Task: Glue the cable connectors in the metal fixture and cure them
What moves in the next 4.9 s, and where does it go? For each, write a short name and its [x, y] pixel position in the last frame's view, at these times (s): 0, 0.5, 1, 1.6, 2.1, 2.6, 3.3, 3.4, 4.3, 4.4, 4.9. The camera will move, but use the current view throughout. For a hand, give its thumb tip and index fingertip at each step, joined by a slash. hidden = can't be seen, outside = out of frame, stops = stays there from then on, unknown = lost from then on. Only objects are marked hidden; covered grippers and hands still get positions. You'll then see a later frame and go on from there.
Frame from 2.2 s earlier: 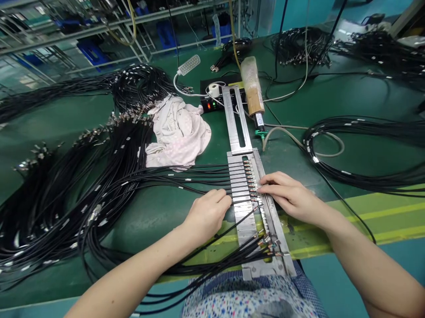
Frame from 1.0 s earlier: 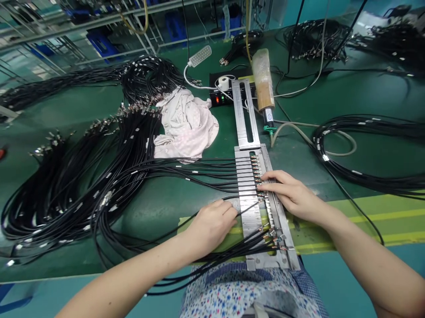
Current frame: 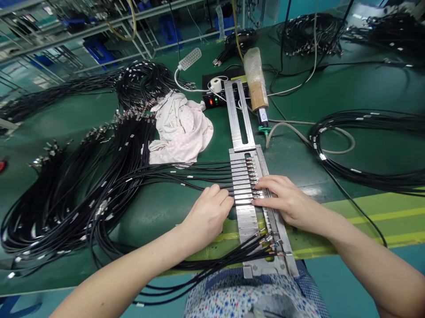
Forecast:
black cable with metal connector: hidden hidden [237, 253] [238, 218] [236, 209] [234, 211] [238, 205] [238, 205] hidden hidden hidden
black cable with metal connector: hidden hidden hidden [236, 233] [236, 233] [236, 233] [236, 216] [237, 216] [236, 209] stops
left hand: [221, 204]/[226, 211] [226, 212]/[240, 204] [234, 255]/[229, 258] [238, 214]/[230, 226] [230, 207]/[224, 215] [231, 207]/[226, 216] [231, 214]/[226, 222] [233, 218]/[226, 225] [229, 208]/[226, 214] [230, 209]/[227, 216] [227, 214]/[231, 218]
right hand: [278, 198]/[253, 203] [271, 201]/[252, 204] [273, 195]/[254, 197] [276, 194]/[258, 195] [277, 197]/[260, 197] [276, 196]/[259, 197] [275, 197]/[260, 198] [276, 197]/[259, 198] [283, 199]/[260, 201] [283, 200]/[260, 201] [270, 207]/[252, 211]

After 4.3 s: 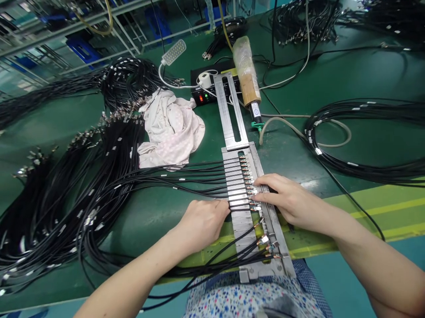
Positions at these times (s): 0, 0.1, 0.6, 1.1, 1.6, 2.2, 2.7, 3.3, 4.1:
black cable with metal connector: [235, 240] [235, 240] [235, 240] [235, 240] [232, 243] [231, 224] [230, 218] stops
left hand: [223, 210]/[221, 216] [224, 211]/[222, 218] [222, 216]/[226, 219] [226, 222]/[234, 212] [233, 247]/[229, 246] [216, 220]/[222, 229] [217, 216]/[222, 226] [222, 220]/[224, 231] [224, 230]/[234, 217]
right hand: [278, 197]/[254, 200] [279, 198]/[255, 200] [265, 207]/[247, 212] [263, 206]/[248, 211] [283, 209]/[256, 208] [288, 207]/[265, 203] [284, 208]/[263, 207] [278, 211]/[257, 212] [271, 210]/[250, 218]

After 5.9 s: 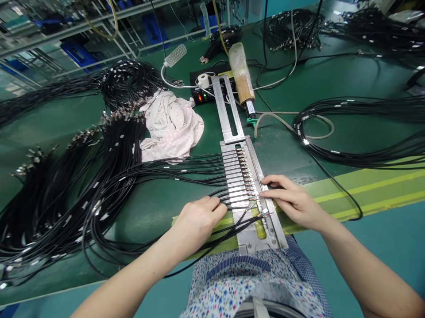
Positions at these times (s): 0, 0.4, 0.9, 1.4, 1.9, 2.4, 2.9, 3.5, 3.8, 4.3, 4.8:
black cable with metal connector: hidden hidden hidden hidden hidden [225, 221] [225, 215] [225, 216] [225, 216] [227, 214] [234, 212]
left hand: [210, 211]/[216, 219] [214, 209]/[217, 219] [219, 212]/[224, 220] [217, 213]/[225, 218] [222, 219]/[236, 206] [220, 223]/[218, 230] [211, 218]/[215, 228] [221, 215]/[213, 228] [222, 213]/[216, 228] [223, 214]/[219, 225] [224, 222]/[236, 211]
right hand: [278, 195]/[260, 197] [279, 196]/[260, 197] [276, 200]/[253, 205] [265, 203]/[248, 204] [261, 204]/[250, 205] [277, 219]/[260, 230] [292, 213]/[270, 219] [290, 207]/[270, 211] [286, 204]/[263, 209] [274, 204]/[248, 210] [257, 210]/[247, 213]

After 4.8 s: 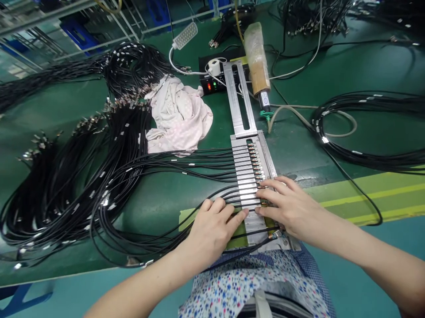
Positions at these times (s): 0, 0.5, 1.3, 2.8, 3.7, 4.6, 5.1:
black cable with metal connector: [243, 235] [247, 233] [247, 217] [239, 217] hidden hidden hidden
black cable with metal connector: hidden hidden hidden [242, 248] [238, 231] [237, 221] [245, 223]
left hand: [233, 220]/[246, 209] [240, 234]/[239, 240] [233, 222]/[232, 232] [242, 254]/[237, 255] [236, 234]/[234, 238] [229, 223]/[229, 234] [233, 232]/[250, 224]
right hand: [269, 210]/[258, 212] [306, 203]/[281, 203] [310, 209]/[285, 209] [292, 214]/[268, 215] [305, 230]/[292, 230] [302, 224]/[281, 221] [277, 221]/[261, 225]

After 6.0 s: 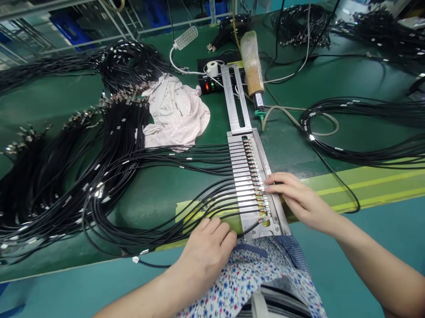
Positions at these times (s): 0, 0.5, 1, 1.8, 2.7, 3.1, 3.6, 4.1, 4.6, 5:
glue dispenser syringe with green clip: [258, 99] [258, 99] [258, 99] [258, 99] [258, 99] [258, 99] [258, 99] [298, 85] [313, 116] [373, 87]
tape-wrapped cardboard sleeve: [252, 63] [252, 63] [252, 63] [252, 63] [252, 63] [252, 63] [257, 63] [266, 40] [233, 100] [258, 63]
black cable with metal connector: [238, 236] [240, 221] [236, 218] [242, 216] [241, 220] [239, 221] hidden hidden hidden hidden
left hand: [232, 241]/[231, 243] [224, 224]/[233, 230] [222, 219]/[229, 226] [224, 221]/[232, 228] [231, 230]/[245, 220] [237, 181]/[243, 178] [254, 81]/[266, 77] [290, 73]/[293, 58] [275, 119]/[275, 100] [278, 88]/[281, 91]
right hand: [283, 192]/[265, 193] [292, 201]/[276, 199] [294, 203]/[278, 200] [286, 213]/[261, 216] [274, 214]/[258, 218] [282, 164]/[268, 167] [284, 151]/[271, 155] [279, 147]/[270, 140] [350, 109]/[326, 102] [405, 75]/[378, 107]

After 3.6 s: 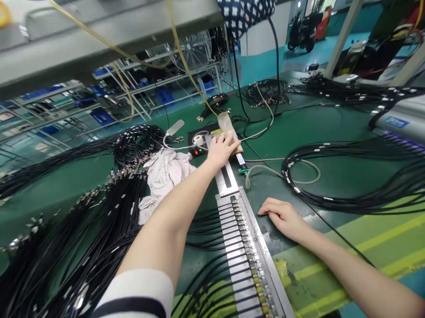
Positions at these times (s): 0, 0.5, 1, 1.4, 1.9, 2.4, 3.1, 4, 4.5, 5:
glue dispenser syringe with green clip: [240, 159] [261, 156] [274, 195] [318, 159] [314, 176] outside [305, 207] [265, 191] [263, 191] [261, 191]
tape-wrapped cardboard sleeve: [230, 133] [228, 127] [208, 179] [227, 140] [232, 145] stops
left hand: [230, 147]/[240, 141] [251, 147]/[252, 134] [244, 196]/[241, 177] [244, 160]/[250, 158] [241, 164]/[251, 152] [176, 236]/[178, 217] [206, 250]/[217, 236] [230, 231]/[227, 212] stops
right hand: [271, 209]/[259, 216] [265, 206]/[255, 200] [300, 188]/[283, 175] [337, 149]/[333, 168] [340, 157]/[315, 157] [386, 137]/[380, 123] [291, 201]/[310, 181] [250, 197]/[263, 181] [250, 198]/[261, 182] [249, 198]/[259, 181]

